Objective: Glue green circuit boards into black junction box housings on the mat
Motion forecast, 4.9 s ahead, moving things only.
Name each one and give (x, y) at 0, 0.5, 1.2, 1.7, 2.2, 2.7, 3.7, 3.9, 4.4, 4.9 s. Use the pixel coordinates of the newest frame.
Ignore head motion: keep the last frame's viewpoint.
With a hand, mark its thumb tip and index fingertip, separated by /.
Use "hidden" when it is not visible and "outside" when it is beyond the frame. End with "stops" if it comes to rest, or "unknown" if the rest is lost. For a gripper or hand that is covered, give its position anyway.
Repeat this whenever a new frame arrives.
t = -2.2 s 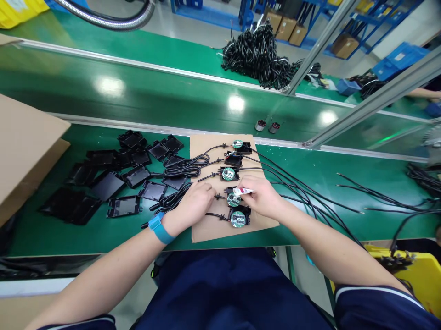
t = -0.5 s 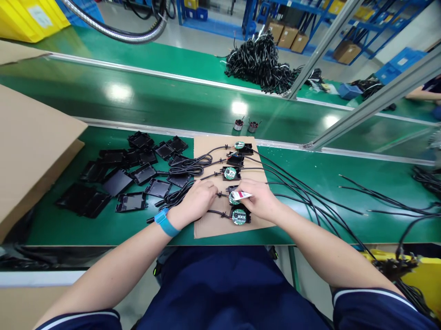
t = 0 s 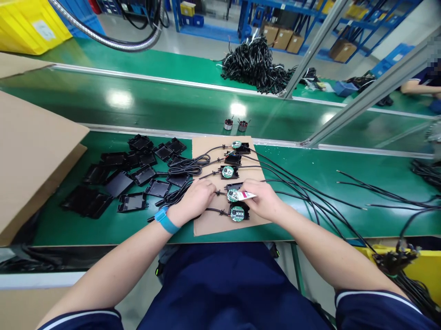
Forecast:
white glue tube: (247, 195) (251, 195) (244, 211) (249, 211) (251, 210) (242, 217) (244, 216) (248, 216) (255, 217) (308, 152)
left hand: (215, 192)/(214, 196) (215, 192)/(214, 196) (221, 213)/(220, 215) (220, 213)/(220, 214) (220, 214)/(220, 213) (221, 214)/(220, 214) (221, 214)/(220, 214) (220, 214)/(221, 213) stops
right hand: (244, 194)/(241, 199) (246, 195)/(244, 200) (242, 209)/(237, 213) (247, 209)/(244, 214) (247, 209)/(246, 215) (238, 214)/(235, 219) (242, 213)/(239, 218) (246, 213)/(243, 219) (250, 215)/(247, 220) (293, 152)/(299, 153)

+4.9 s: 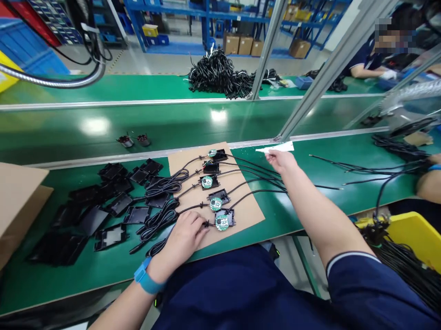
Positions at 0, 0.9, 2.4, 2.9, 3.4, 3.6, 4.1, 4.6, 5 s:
white glue tube: (279, 148) (270, 146) stops
black junction box with green board and cables: (224, 219) (226, 223) (233, 223) (230, 228) stops
left hand: (208, 228)/(208, 224) (212, 230)/(215, 226) (225, 223)/(220, 220) (224, 230)/(218, 229) (226, 228)/(221, 222) stops
right hand: (265, 151)/(271, 151) (238, 211)/(234, 210) (246, 238)/(247, 242) (245, 237)/(248, 241) (245, 234)/(246, 237) (245, 230)/(244, 232) (243, 238)/(246, 244) (239, 230)/(244, 234) (242, 224)/(241, 227)

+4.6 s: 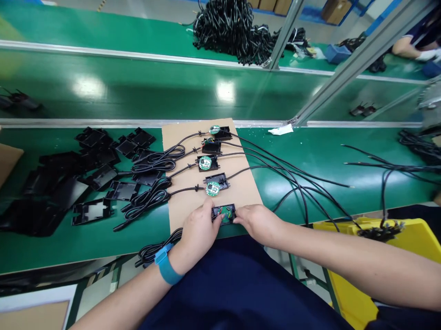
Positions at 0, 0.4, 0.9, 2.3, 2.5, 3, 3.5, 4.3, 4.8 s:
left hand: (218, 216)/(215, 211) (218, 215)/(215, 211) (219, 215)/(216, 209) (209, 218)/(211, 224) (208, 218)/(209, 225) (201, 220)/(210, 220) (209, 216)/(197, 225) (201, 186)/(200, 188) (213, 183)/(205, 185)
right hand: (234, 219)/(240, 224) (238, 213)/(237, 215) (242, 216)/(237, 207) (233, 223)/(219, 212) (232, 225)/(218, 215) (227, 226)/(217, 215) (228, 226)/(214, 214) (235, 182)/(227, 182) (234, 190)/(234, 194)

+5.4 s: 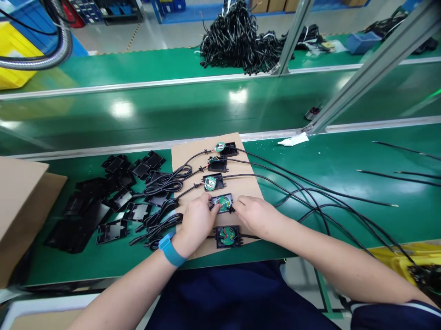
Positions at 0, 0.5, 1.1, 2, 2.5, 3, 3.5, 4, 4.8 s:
left hand: (217, 205)/(212, 202) (216, 207)/(212, 203) (216, 206)/(214, 201) (213, 216)/(208, 211) (207, 210)/(212, 212) (205, 212)/(211, 211) (203, 211)/(208, 211) (203, 215)/(209, 214) (201, 192)/(203, 175)
right hand: (239, 212)/(237, 213) (241, 206)/(236, 206) (236, 201)/(239, 206) (228, 212)/(226, 208) (228, 211)/(221, 203) (228, 211)/(216, 204) (227, 212)/(216, 204) (226, 213)/(217, 204) (228, 180)/(226, 177)

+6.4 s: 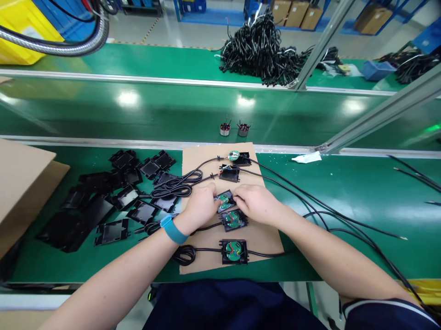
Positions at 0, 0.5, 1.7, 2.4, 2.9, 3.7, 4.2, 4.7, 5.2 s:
left hand: (219, 200)/(215, 198) (218, 200)/(215, 199) (219, 199)/(217, 197) (208, 203)/(206, 208) (213, 202)/(213, 206) (207, 205)/(212, 207) (214, 196)/(213, 193) (218, 172)/(215, 172) (227, 173)/(225, 170)
right hand: (237, 198)/(238, 203) (238, 201)/(242, 207) (235, 206)/(231, 198) (227, 211)/(228, 206) (228, 210)/(229, 206) (222, 218)/(217, 199) (227, 208)/(226, 197) (240, 183)/(238, 184) (240, 189)/(238, 190)

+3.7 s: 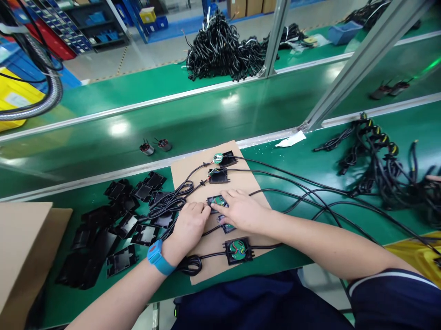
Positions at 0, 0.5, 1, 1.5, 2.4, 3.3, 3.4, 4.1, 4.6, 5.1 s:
black junction box with green board and cables: (218, 203) (218, 212) stops
black junction box with green board and cables: (218, 176) (218, 176) (216, 179) (218, 181) (220, 189) (220, 188) (220, 189) (218, 189) (219, 189) (221, 193)
left hand: (203, 212)/(209, 214) (206, 203)/(205, 200) (205, 179)/(202, 180) (214, 177)/(213, 174) (216, 187)/(212, 188) (216, 187)/(213, 186) (216, 187)/(213, 186) (205, 190)/(206, 195) (205, 192)/(209, 197) (211, 200)/(211, 200)
right hand: (219, 222)/(211, 205) (219, 212)/(218, 200) (229, 183)/(228, 184) (230, 189)/(229, 190) (232, 185)/(233, 190) (226, 195)/(221, 186) (225, 198)/(221, 190) (223, 195)/(226, 196) (226, 195)/(215, 188) (229, 198)/(219, 198)

